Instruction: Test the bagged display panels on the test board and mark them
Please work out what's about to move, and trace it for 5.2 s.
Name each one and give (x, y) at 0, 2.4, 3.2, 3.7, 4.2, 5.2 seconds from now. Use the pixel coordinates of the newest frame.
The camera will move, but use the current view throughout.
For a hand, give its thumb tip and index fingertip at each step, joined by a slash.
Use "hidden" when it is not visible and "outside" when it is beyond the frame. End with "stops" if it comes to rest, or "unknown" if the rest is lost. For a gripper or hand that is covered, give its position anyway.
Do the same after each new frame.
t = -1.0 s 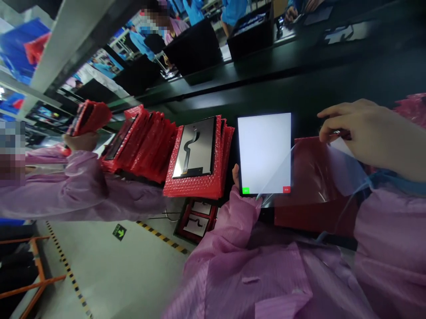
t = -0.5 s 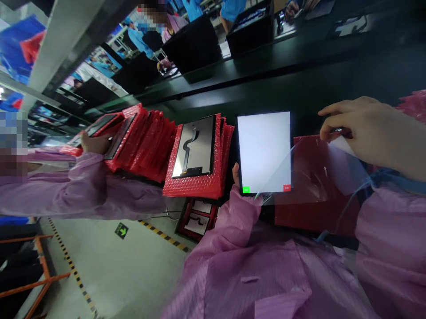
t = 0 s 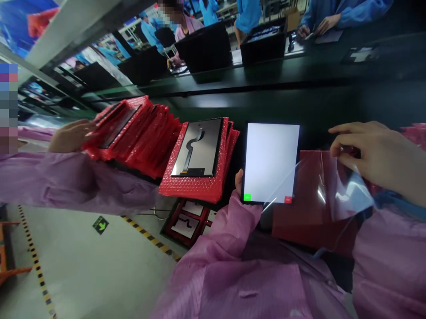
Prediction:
display panel with white test screen: (271, 163) (266, 163) (267, 159) (268, 157) (291, 179) (308, 184)
left hand: (242, 167)/(263, 160) (239, 169)/(252, 166) unknown

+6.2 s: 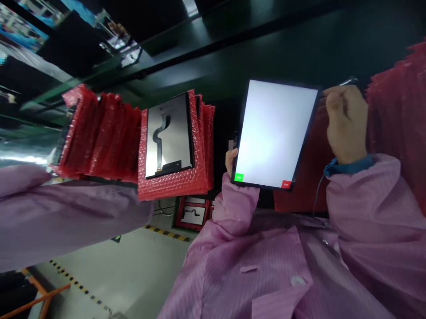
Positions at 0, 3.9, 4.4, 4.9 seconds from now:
display panel with white test screen: (275, 135) hidden (259, 131) (253, 134)

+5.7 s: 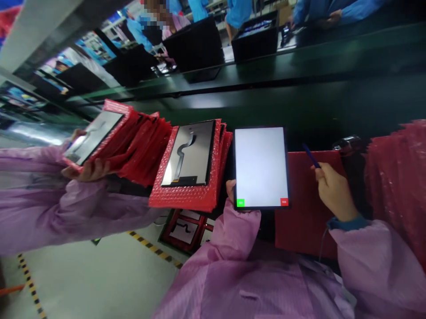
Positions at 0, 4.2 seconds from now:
display panel with white test screen: (261, 167) (271, 166)
blue marker pen: (315, 164) (309, 211)
blue pen cap: (307, 150) (325, 183)
right hand: (314, 169)/(308, 168) (289, 196)/(298, 203)

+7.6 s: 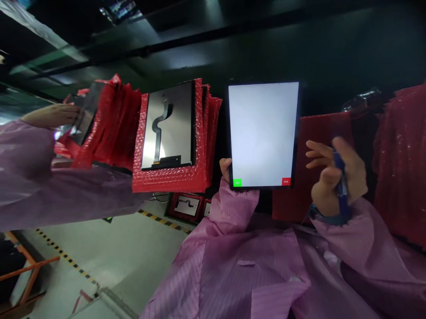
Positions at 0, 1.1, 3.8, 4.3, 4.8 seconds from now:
clear protective film: hidden hidden (254, 229) (249, 237) (336, 149)
blue marker pen: (341, 184) (361, 86) outside outside outside
right hand: (330, 166)/(336, 141) (343, 89)/(334, 84) (292, 303)/(274, 298) (300, 307)/(278, 305) outside/(413, 77)

